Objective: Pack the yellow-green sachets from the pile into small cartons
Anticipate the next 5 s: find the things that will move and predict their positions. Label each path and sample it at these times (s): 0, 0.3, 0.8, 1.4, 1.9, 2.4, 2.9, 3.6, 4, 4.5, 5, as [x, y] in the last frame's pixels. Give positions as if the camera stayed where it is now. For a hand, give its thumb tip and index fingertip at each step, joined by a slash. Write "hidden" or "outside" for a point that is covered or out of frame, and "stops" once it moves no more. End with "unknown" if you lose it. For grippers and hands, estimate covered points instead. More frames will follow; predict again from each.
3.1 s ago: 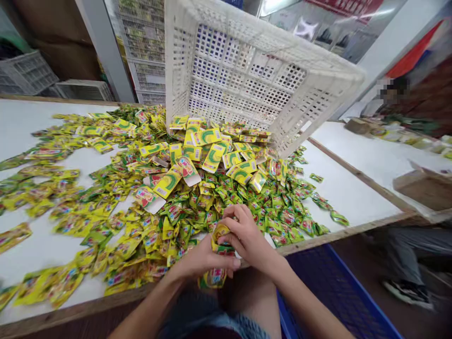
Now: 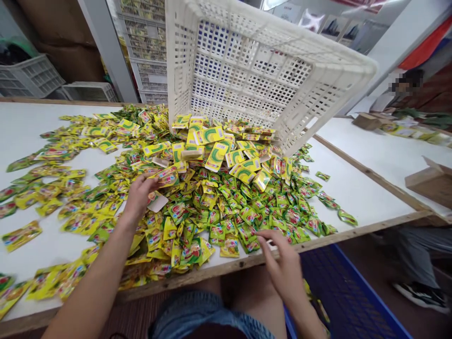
small yellow-green carton: [166, 178] [169, 177] [157, 185] [164, 215] [208, 230] [205, 237] [207, 227] [216, 234] [215, 244] stops
yellow sachet: [230, 247] [230, 247] [223, 243] [217, 238] [231, 236] [228, 232] [235, 230] [246, 218] [228, 222] [228, 227] [224, 230]
left hand: [157, 177]/[160, 177] [159, 181]/[163, 182] [141, 194]/[159, 189] [178, 224]/[188, 209] [220, 240]/[224, 226] [215, 237]/[221, 226] [224, 234]/[226, 221] [232, 243]/[231, 242] [230, 242]/[233, 245] [234, 244]/[233, 246] [234, 249]/[233, 251]
right hand: [260, 240]/[256, 238] [220, 230]/[228, 222] [217, 241]/[209, 235] [221, 241]/[218, 231] [227, 234]/[224, 224] [226, 236]/[229, 222] [239, 229]/[237, 228] [242, 222]/[240, 213] [238, 222]/[230, 222] [237, 228]/[233, 227] [230, 234]/[221, 230]

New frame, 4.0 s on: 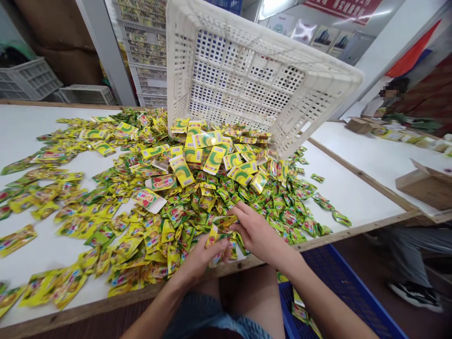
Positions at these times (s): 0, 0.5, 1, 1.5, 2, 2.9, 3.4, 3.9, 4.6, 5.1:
small yellow-green carton: [215, 244] [216, 245] [215, 243] [222, 245] [221, 248] [219, 246] [216, 249] [219, 248] [219, 246] [254, 247]
yellow sachet: [227, 222] [227, 228] [223, 230] [225, 228] [220, 235] hidden hidden hidden hidden hidden
left hand: [229, 242]/[231, 245] [233, 244]/[231, 247] [232, 249]/[231, 251] [235, 247]/[233, 245] [237, 254]/[231, 241] [219, 238]/[216, 237] [218, 239]/[222, 238] [218, 235]/[221, 236] [218, 235]/[222, 232] [213, 220]/[214, 208]
right hand: [236, 223]/[228, 223] [236, 228]/[231, 228] [228, 235]/[220, 230] [235, 234]/[231, 230] [225, 237]/[226, 241] [230, 241]/[228, 233] [225, 239]/[219, 236] [227, 232]/[221, 234] [226, 232]/[221, 233] [268, 241]/[259, 237]

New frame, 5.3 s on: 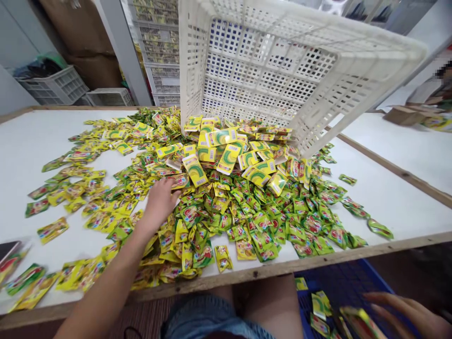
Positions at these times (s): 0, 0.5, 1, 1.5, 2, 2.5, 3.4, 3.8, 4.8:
small yellow-green carton: [164, 199] [164, 199] [161, 220] [187, 238] [210, 245] [222, 250] [232, 248] [235, 248] [232, 254]
green sachet: hidden hidden [225, 237] [219, 257] [251, 225] [225, 234] hidden hidden hidden
left hand: [182, 192]/[180, 184] [161, 205]/[162, 192] [175, 224]/[178, 219] [201, 245]/[202, 230] [226, 249]/[223, 250] [241, 264]/[234, 249] [246, 252]/[239, 234] [242, 250]/[233, 231] [231, 242]/[235, 239]

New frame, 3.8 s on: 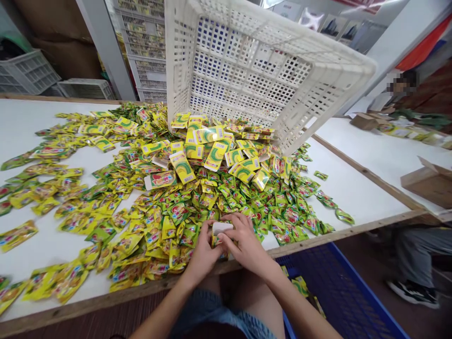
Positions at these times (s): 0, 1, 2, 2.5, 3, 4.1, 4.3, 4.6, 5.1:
small yellow-green carton: [221, 240] [218, 246] [283, 254] hidden hidden hidden hidden hidden hidden
small yellow-green carton: [162, 179] [162, 179] [162, 179] [160, 179] [158, 178] [216, 246] [216, 246] [220, 246] [220, 241]
yellow sachet: hidden hidden hidden hidden [185, 228] [225, 218] [226, 219] [230, 223] [223, 218]
left hand: [228, 241]/[219, 224] [218, 234]/[221, 231] [210, 218]/[212, 205] unknown
right hand: [222, 236]/[222, 242] [225, 235]/[221, 233] [288, 245]/[282, 239] [257, 247]/[252, 244] [183, 231]/[187, 223] [240, 226]/[240, 217] [242, 222]/[241, 221] [235, 212]/[234, 216] [237, 208]/[230, 219]

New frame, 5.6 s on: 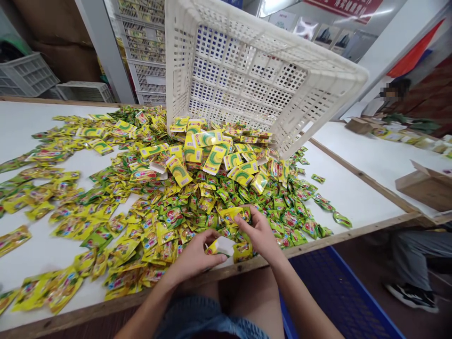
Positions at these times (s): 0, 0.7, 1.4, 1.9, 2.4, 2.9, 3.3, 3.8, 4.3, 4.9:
small yellow-green carton: [220, 250] [217, 249] [214, 249] [211, 249] [211, 252] [208, 246] [211, 250] [208, 251] [206, 254] [348, 313]
yellow sachet: [234, 216] [221, 236] [214, 238] [212, 238] [210, 242] hidden hidden hidden hidden hidden
left hand: [225, 259]/[226, 244] [228, 256]/[226, 249] [231, 255]/[227, 252] [229, 253]/[225, 250] [226, 254]/[228, 236] [212, 241]/[201, 225] [211, 240]/[214, 236] [208, 233]/[209, 234] [209, 244]/[212, 241] [187, 176]/[175, 164]
right hand: [236, 216]/[236, 210] [227, 239]/[221, 231] [223, 236]/[218, 227] [221, 236]/[220, 233] [220, 240]/[215, 239] [221, 244]/[220, 235] [223, 235]/[220, 226] [216, 235]/[211, 235] [214, 243]/[209, 241] [343, 278]/[339, 272]

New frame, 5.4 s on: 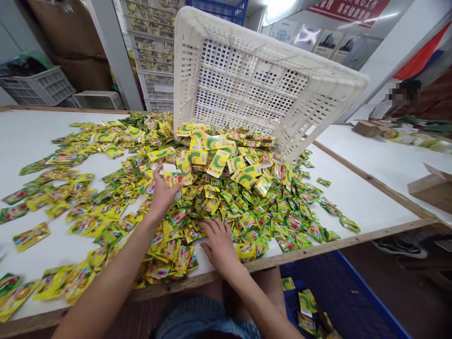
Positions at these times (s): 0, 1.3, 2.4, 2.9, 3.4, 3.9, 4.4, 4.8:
small yellow-green carton: [174, 176] [195, 247] [213, 249] [217, 250] [216, 245] [220, 245] [223, 246] [222, 249]
yellow sachet: hidden [236, 213] [226, 226] [221, 232] hidden hidden hidden hidden
left hand: [183, 182]/[165, 166] [206, 241]/[203, 243] [231, 250]/[227, 244] [233, 251]/[234, 240] [232, 247]/[226, 233] [221, 244]/[219, 231] [224, 241]/[225, 240] [222, 241]/[223, 233]
right hand: [205, 241]/[200, 226] [239, 220]/[240, 220] [228, 231]/[225, 223] [226, 240]/[221, 232] [217, 242]/[217, 247] [229, 237]/[232, 232] [231, 234]/[224, 235] [230, 238]/[225, 234]

